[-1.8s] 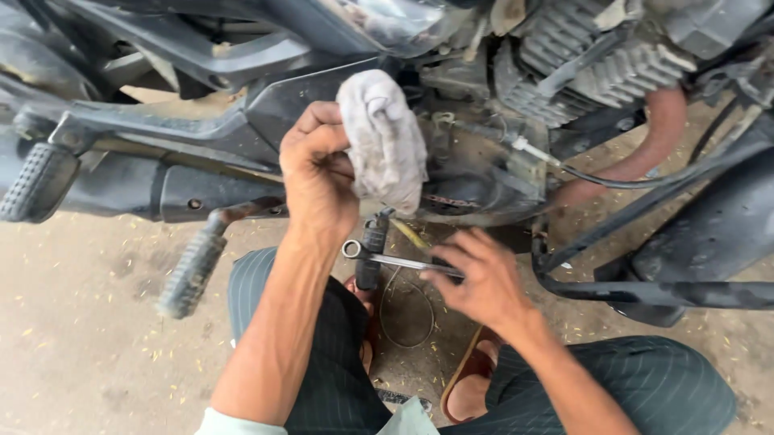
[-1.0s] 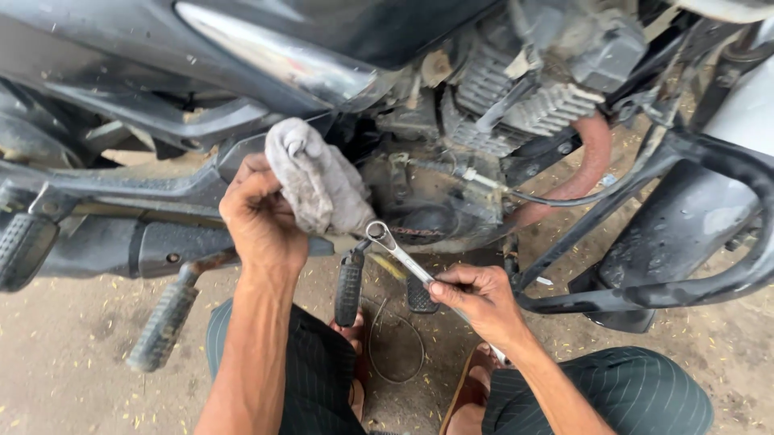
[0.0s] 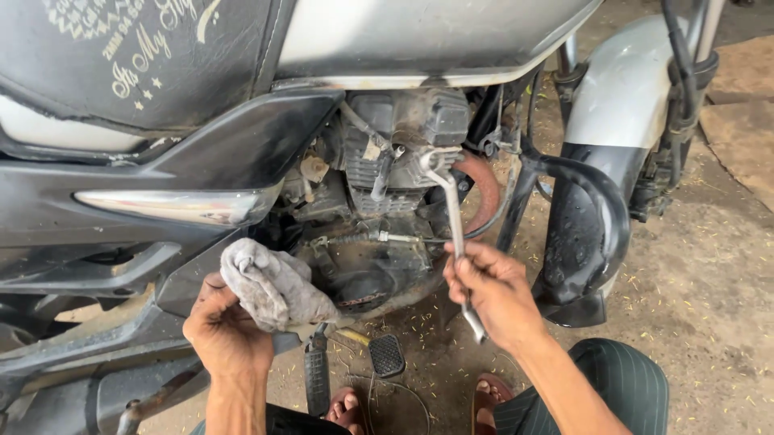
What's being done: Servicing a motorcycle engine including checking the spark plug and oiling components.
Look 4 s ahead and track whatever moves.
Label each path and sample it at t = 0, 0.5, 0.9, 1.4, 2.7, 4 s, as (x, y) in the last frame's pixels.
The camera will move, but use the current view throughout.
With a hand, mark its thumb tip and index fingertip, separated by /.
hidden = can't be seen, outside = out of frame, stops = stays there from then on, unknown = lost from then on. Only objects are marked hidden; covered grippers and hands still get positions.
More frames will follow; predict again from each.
grey cloth rag: (276, 286) (278, 293) (285, 295) stops
silver ring spanner: (457, 242) (455, 218) (401, 245) (456, 216) (438, 235) (448, 226)
left hand: (228, 284)/(232, 277) (233, 290)/(237, 278) (238, 291)/(244, 281) (239, 294)/(245, 285) (245, 295)/(250, 285) (246, 296)/(249, 285)
right hand: (456, 263)/(444, 248) (450, 210)/(442, 214) (398, 226)/(388, 223) (447, 201)/(437, 212) (426, 212)/(419, 211) (431, 208)/(422, 218)

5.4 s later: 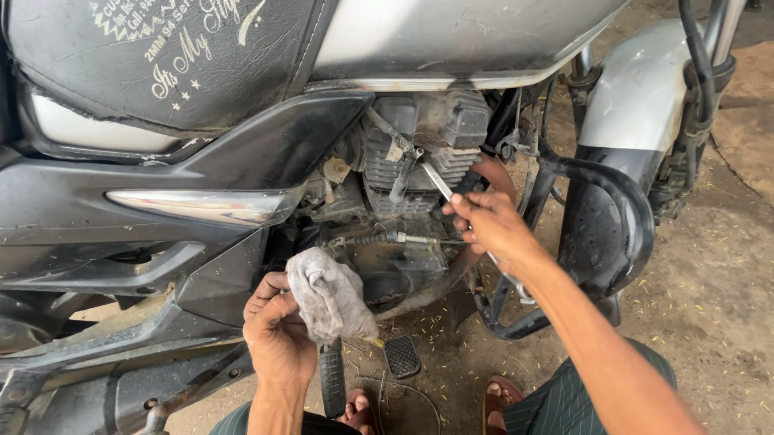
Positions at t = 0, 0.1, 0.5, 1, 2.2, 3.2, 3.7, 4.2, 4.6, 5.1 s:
grey cloth rag: (328, 297) (328, 297) (327, 299) (364, 302) (387, 343) (389, 343) (393, 339) (357, 298) (340, 299) (337, 308)
silver ring spanner: (469, 224) (466, 221) (469, 218) (463, 215) (366, 305) (365, 308) (373, 299) (325, 277) (312, 282) (302, 286)
black spark plug cap: (402, 178) (402, 178) (402, 178) (402, 178) (443, 153) (430, 142) (426, 152) hidden hidden hidden
thin looped wire: (411, 408) (411, 408) (411, 408) (411, 408) (411, 408) (411, 408) (411, 408) (411, 408) (411, 408) (414, 391)
left hand: (292, 293)/(292, 284) (292, 294)/(293, 284) (291, 298)/(292, 290) (334, 290)/(337, 283) (347, 272)/(393, 293) (349, 277)/(393, 299) (354, 264)/(398, 291) (302, 253)/(349, 263) (275, 263)/(329, 269) (267, 262)/(315, 274)
right hand: (454, 202)/(446, 216) (452, 205)/(444, 219) (455, 198)/(451, 218) (454, 202)/(446, 218) (445, 141)/(439, 127) (443, 133)/(437, 124) (439, 142)/(435, 132) (449, 295)/(451, 290) (434, 383)/(444, 384) (439, 395)/(448, 388)

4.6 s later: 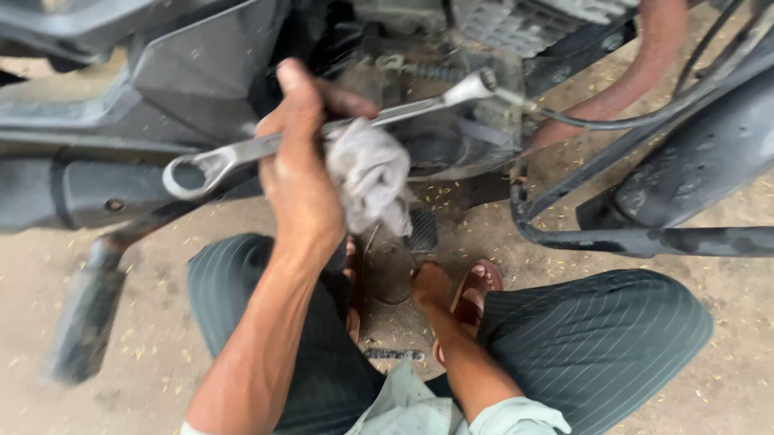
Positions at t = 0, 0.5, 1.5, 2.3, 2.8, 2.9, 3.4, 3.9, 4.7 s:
grey cloth rag: (369, 175) (357, 184) (397, 295) (395, 306) (382, 314) (380, 316) (371, 321) (370, 317) hidden
silver ring spanner: (333, 133) (314, 133) (421, 254) (460, 256) (474, 296) (476, 304) (485, 331) (483, 322) hidden
thin looped wire: (387, 272) (399, 274) (529, 272) hidden hidden hidden (434, 291) (434, 291) hidden
rear brake pedal: (420, 231) (420, 231) (420, 231) (420, 231) (420, 231) (408, 233) (399, 234) stops
left hand: (279, 77)/(360, 120) (263, 71)/(337, 121) (460, 230)/(412, 221) (473, 308)/(460, 270) (451, 273)/(449, 275) (441, 287)/(442, 291) (449, 352)/(445, 346) (446, 349)/(441, 344) unknown
right hand: (410, 270)/(419, 272) (411, 280)/(421, 277) (487, 279)/(477, 268) (473, 261)/(474, 247) (416, 227)/(420, 211) (388, 234)/(401, 207) (381, 232)/(389, 226) stops

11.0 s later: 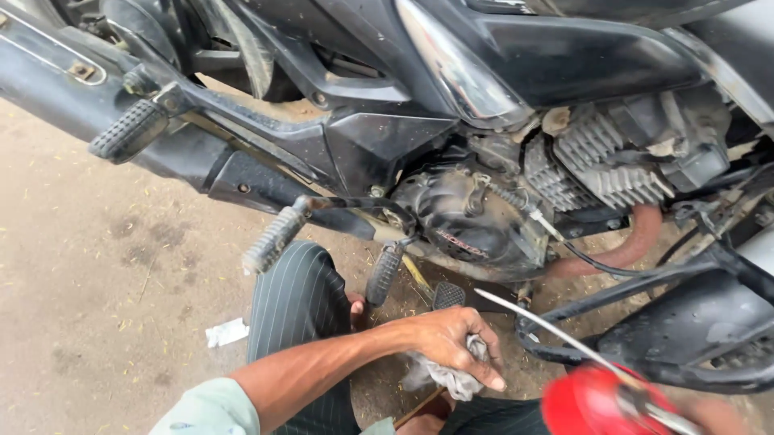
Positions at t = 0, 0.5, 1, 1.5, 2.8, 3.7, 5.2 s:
grey cloth rag: (450, 370) (408, 324) (407, 321) (407, 319) (338, 296) (520, 186) (521, 186)
red oil can: hidden (423, 343) (422, 340) (420, 337) (412, 337) (408, 332) (408, 322)
kick-start lever with ribbed rubber grip: (276, 238) (276, 238) (276, 238) (276, 238) (318, 245) (588, 152) (589, 153)
left hand: (493, 385)/(493, 368) (448, 288)/(441, 290) (442, 286)/(440, 289) (442, 285)/(438, 287) (332, 276)/(330, 239) (563, 159)/(585, 137) (560, 166)/(588, 140)

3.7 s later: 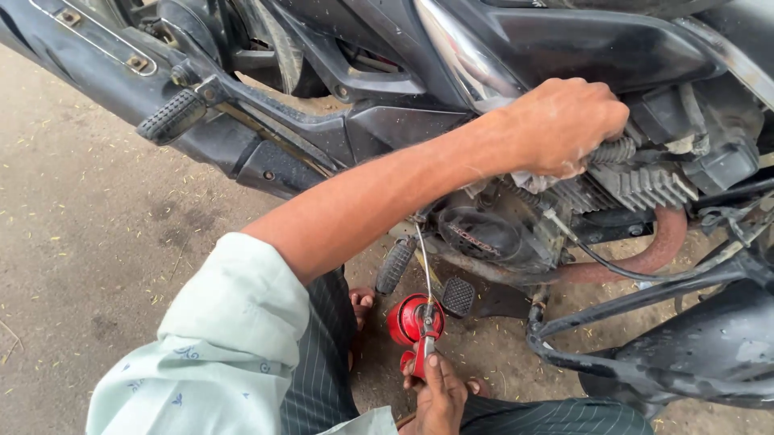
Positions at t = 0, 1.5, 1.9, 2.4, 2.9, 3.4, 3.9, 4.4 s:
grey cloth rag: (532, 181) (533, 181) (533, 186) (321, 268) (291, 265) (396, 229) (427, 228) (458, 228)
red oil can: (415, 321) (416, 313) (420, 320) (420, 329) (404, 323) (410, 351) (412, 361) (407, 354)
kick-start lever with ribbed rubber grip: (605, 150) (606, 150) (609, 148) (311, 234) (265, 226) (577, 254) (403, 301) (596, 226)
left hand: (577, 155)/(601, 133) (575, 162)/(604, 136) (569, 162)/(584, 142) (328, 266)/(360, 241) (309, 230)/(305, 212) (522, 246)/(567, 199) (429, 304)/(437, 266) (559, 239)/(602, 192)
right hand: (436, 356)/(419, 348) (408, 350)/(409, 339) (418, 358)/(416, 347) (435, 371)/(423, 362) (429, 365)/(411, 353) (436, 396)/(419, 385) (436, 405)/(419, 395) (431, 404)/(416, 392)

